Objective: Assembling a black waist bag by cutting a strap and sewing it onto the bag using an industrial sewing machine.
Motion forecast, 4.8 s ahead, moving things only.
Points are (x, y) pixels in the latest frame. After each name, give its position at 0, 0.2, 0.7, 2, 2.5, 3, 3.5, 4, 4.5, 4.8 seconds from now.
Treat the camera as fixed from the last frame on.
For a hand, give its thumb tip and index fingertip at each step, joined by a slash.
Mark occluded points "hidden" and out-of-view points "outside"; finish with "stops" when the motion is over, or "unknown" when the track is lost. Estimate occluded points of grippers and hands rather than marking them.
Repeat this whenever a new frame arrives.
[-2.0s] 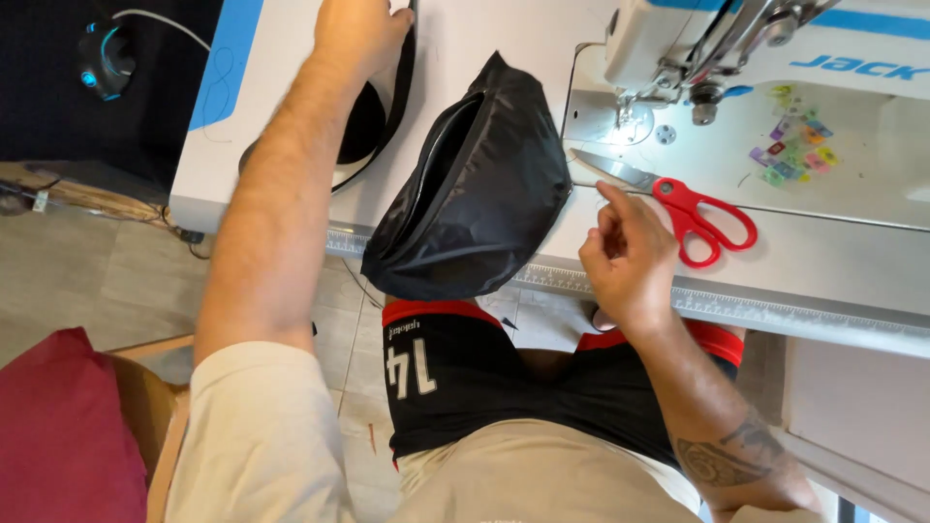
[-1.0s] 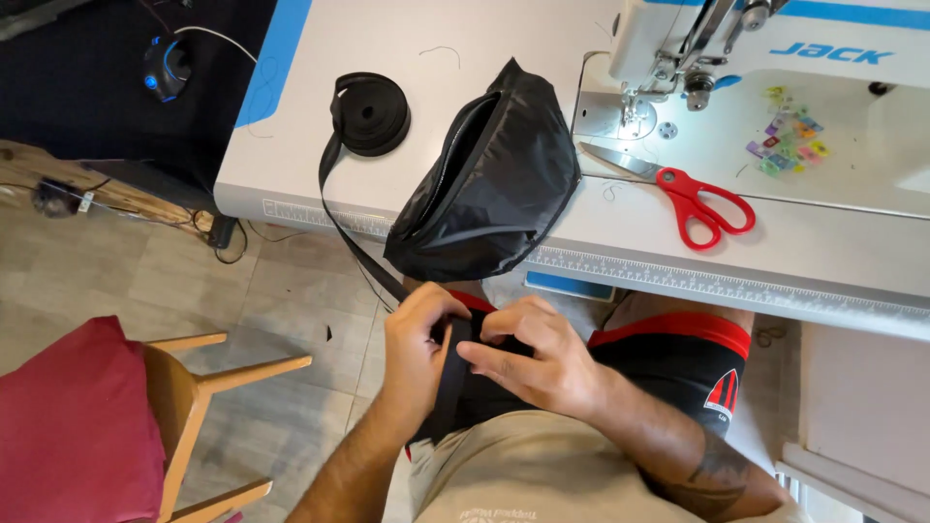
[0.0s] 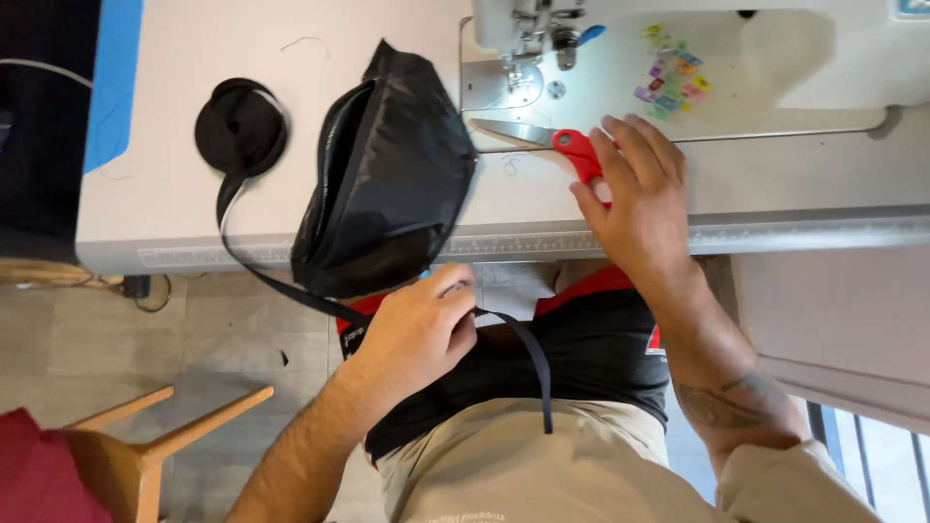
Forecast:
black webbing strap: (487, 315) (506, 299) (509, 315) (483, 260) (428, 223) (555, 221) (544, 190) (517, 181) (521, 180) (527, 185)
black waist bag: (387, 182) (387, 182) (387, 182) (387, 182) (387, 182) (387, 182) (399, 185) (404, 178) (424, 189) (424, 189)
red-handled scissors: (574, 150) (577, 147) (800, 168) (765, 134) stops
left hand: (469, 314)/(461, 316) (488, 304)/(482, 303) (486, 314)/(484, 317) (480, 274)/(461, 300) (429, 256)/(439, 272) (485, 233)/(459, 238) (364, 119)/(367, 104) (400, 94)/(396, 89) (427, 161)/(408, 113) (405, 145)/(413, 111)
right hand: (572, 176)/(592, 139) (585, 166)/(590, 132) (792, 188)/(815, 159) (566, 84)/(608, 85) (553, 121)/(557, 101) (554, 181)/(564, 165) (531, 136)/(521, 128) (531, 137)/(514, 131) (530, 145)/(509, 144) (536, 148)/(508, 145)

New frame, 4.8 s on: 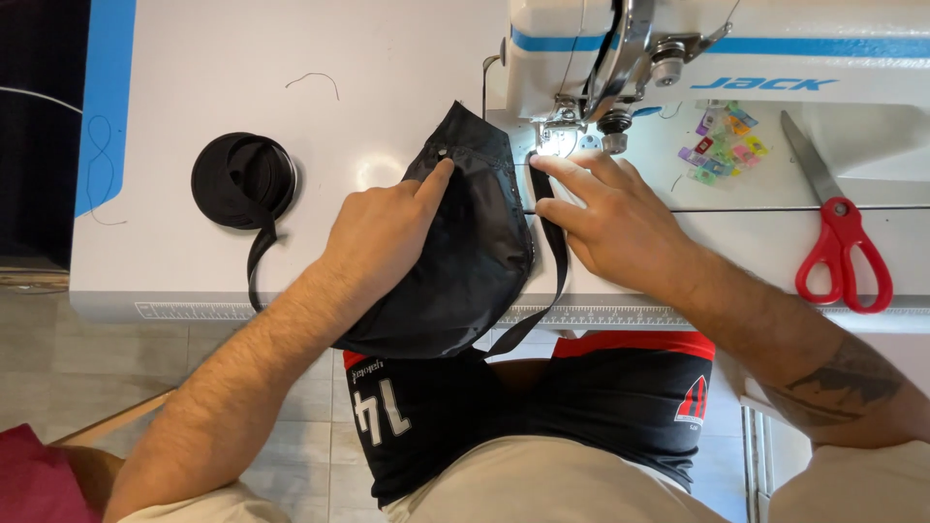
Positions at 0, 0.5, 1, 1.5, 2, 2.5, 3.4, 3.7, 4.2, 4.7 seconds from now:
black webbing strap: (558, 254) (551, 241) (566, 254) (567, 260) (575, 272) (563, 265) (530, 257) (528, 259) stops
black waist bag: (443, 247) (443, 256) (424, 255) (442, 247) (417, 247) stops
left hand: (425, 208)/(435, 169) (466, 241)/(446, 197) (493, 244)/(413, 187) (499, 221)/(459, 144) (485, 253)/(490, 176) (514, 244)/(507, 172) (507, 236)/(499, 166) (516, 245)/(512, 163) (510, 241)/(502, 170) (497, 252)/(499, 174)
right hand: (570, 214)/(539, 208) (568, 222)/(536, 196) (547, 240)/(539, 195) (547, 238)/(531, 196) (546, 235)/(542, 195) (545, 231)/(550, 198) (566, 215)/(535, 206) (567, 218)/(539, 209) (558, 228)/(536, 226) (556, 232)/(533, 224)

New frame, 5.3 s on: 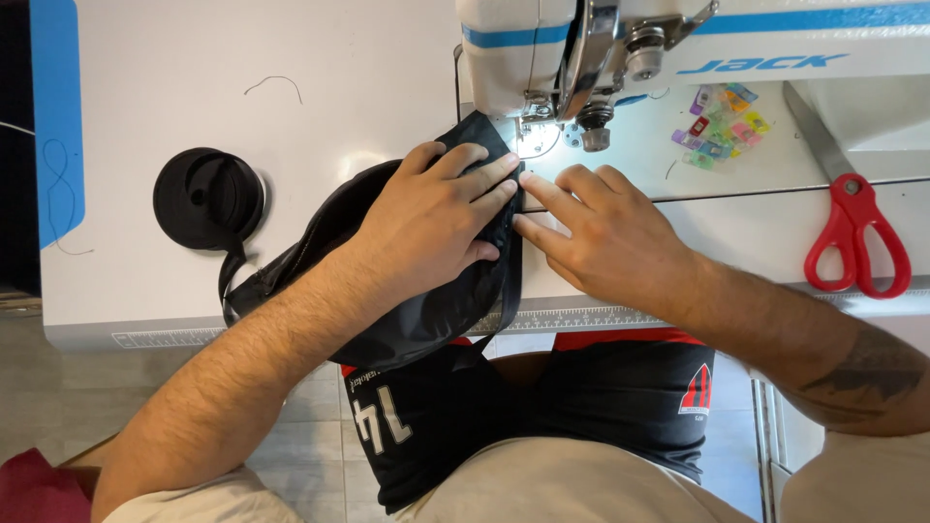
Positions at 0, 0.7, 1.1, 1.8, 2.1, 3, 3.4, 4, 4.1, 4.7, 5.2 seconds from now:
black webbing strap: (513, 269) (523, 263) (524, 263) (524, 260) (523, 260) (524, 258) (524, 259) (515, 265) (523, 259) (543, 248) (540, 251)
black waist bag: (395, 250) (396, 249) (397, 250) (394, 249) (394, 250) (396, 248) (396, 249) (408, 249) (410, 244) (422, 235) (416, 237)
left hand: (494, 251)/(506, 187) (496, 253)/(505, 182) (497, 252)/(506, 185) (493, 252)/(504, 186) (493, 250)/(505, 185) (494, 250)/(505, 186) (495, 250)/(501, 189) (473, 175)/(461, 108) (479, 163)/(468, 105) (485, 138)/(479, 102) (505, 181)/(479, 162)
right hand: (542, 234)/(518, 220) (543, 232)/(521, 216) (543, 223)/(528, 205) (542, 217)/(525, 192) (541, 221)/(516, 187) (551, 209)/(523, 190) (548, 212)/(518, 189) (527, 233)/(512, 196) (535, 229)/(513, 191) (543, 229)/(528, 166) (543, 226)/(527, 166)

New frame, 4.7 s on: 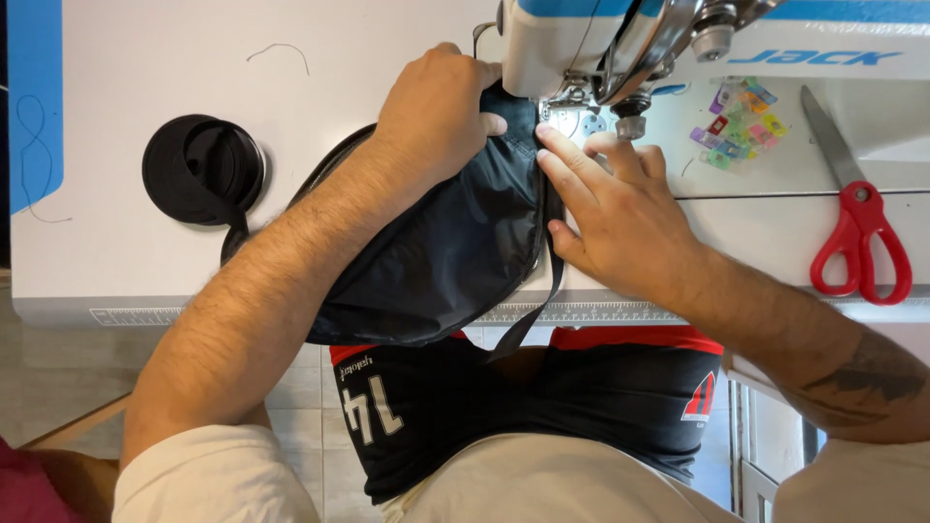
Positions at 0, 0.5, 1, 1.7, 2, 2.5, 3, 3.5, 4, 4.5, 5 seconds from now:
black webbing strap: (555, 244) (553, 247) (555, 247) (562, 241) (554, 275) (550, 285) (554, 278) (556, 273) (560, 265) (559, 267) (558, 252)
left hand: (500, 128)/(496, 91) (519, 174)/(493, 153) (525, 173)/(494, 151) (536, 170)/(505, 150) (530, 181)/(508, 137) (549, 220)/(511, 139) (545, 218)/(515, 121) (533, 229)/(534, 181) (533, 222)/(544, 172) (534, 223)/(532, 191) (533, 216)/(544, 153)
right hand: (556, 225)/(545, 159) (557, 222)/(544, 159) (557, 217)/(548, 156) (565, 201)/(549, 153) (553, 309)/(557, 284) (544, 351)/(546, 337) (561, 234)/(546, 199) (581, 227)/(555, 208) (584, 226)/(561, 193) (573, 237)/(541, 204) (651, 262)/(640, 228)

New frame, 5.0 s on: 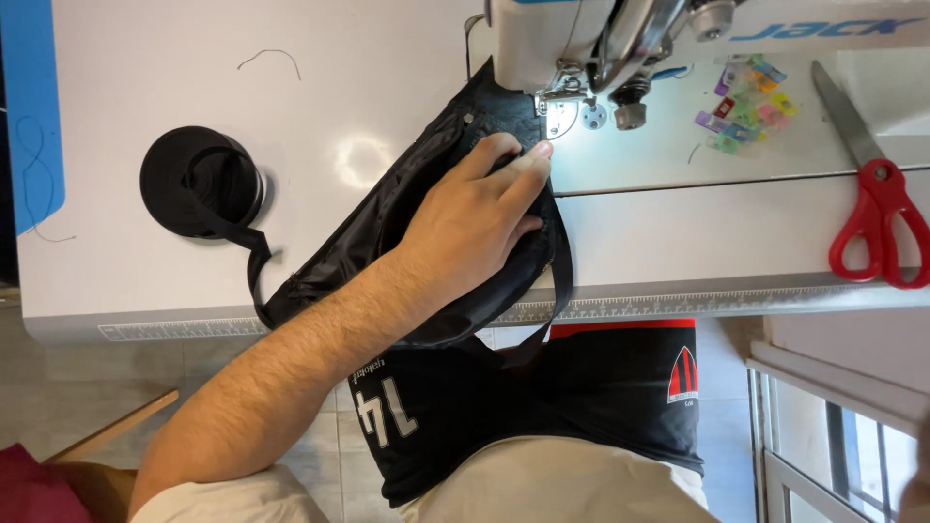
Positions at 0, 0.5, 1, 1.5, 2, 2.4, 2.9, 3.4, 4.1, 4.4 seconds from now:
black webbing strap: (561, 254) (557, 261) (560, 258) (559, 266) (564, 274) (563, 269) stops
left hand: (534, 218)/(542, 154) (534, 216)/(543, 166) (536, 218)/(545, 170) (531, 222)/(543, 174) (535, 222)/(545, 164) (532, 226)/(539, 168) (528, 226)/(533, 167) (525, 208)/(532, 169) (526, 218)/(534, 176) (526, 212)/(534, 162)

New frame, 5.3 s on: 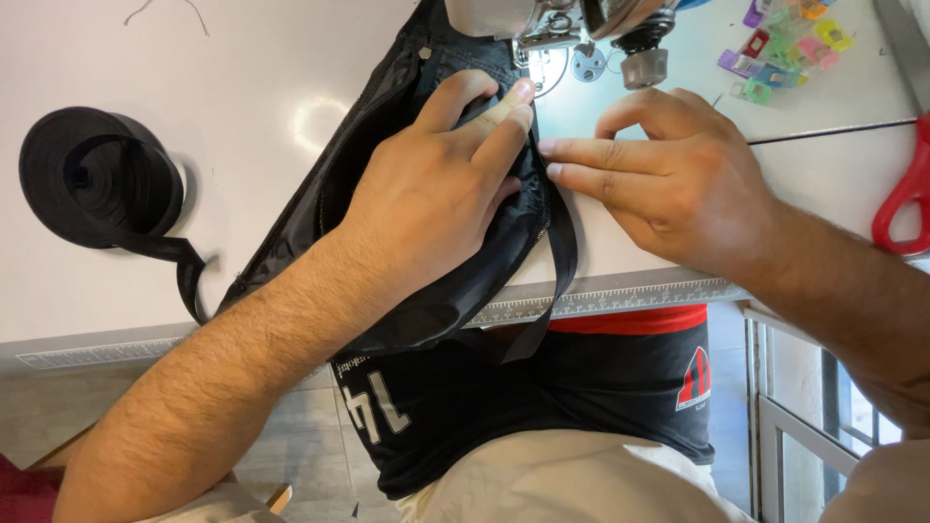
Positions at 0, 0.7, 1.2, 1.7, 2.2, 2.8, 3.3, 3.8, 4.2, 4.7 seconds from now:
black webbing strap: (562, 240) (556, 246) (557, 240) (561, 229) (565, 234) (551, 242) (559, 226) (559, 229) (553, 232) (540, 229)
black waist bag: (404, 186) (401, 187) (397, 190) (395, 185) (395, 186) (392, 185) (393, 181) (387, 177) (380, 174) (374, 166)
left hand: (507, 174)/(519, 98) (494, 161)/(528, 127) (504, 160)/(527, 115) (475, 154)/(527, 110) (502, 252)/(535, 189) (513, 247)/(533, 175) (508, 265)/(537, 181) (511, 261)/(536, 179) (505, 255)/(527, 181) (494, 247)/(520, 173)
right hand: (578, 166)/(554, 170) (560, 186)/(540, 170) (560, 192)/(537, 157) (565, 176)/(537, 139) (563, 189)/(560, 188) (558, 205)/(574, 220) (578, 166)/(581, 156) (583, 168)/(547, 155) (572, 171)/(544, 155) (563, 173)/(536, 143)

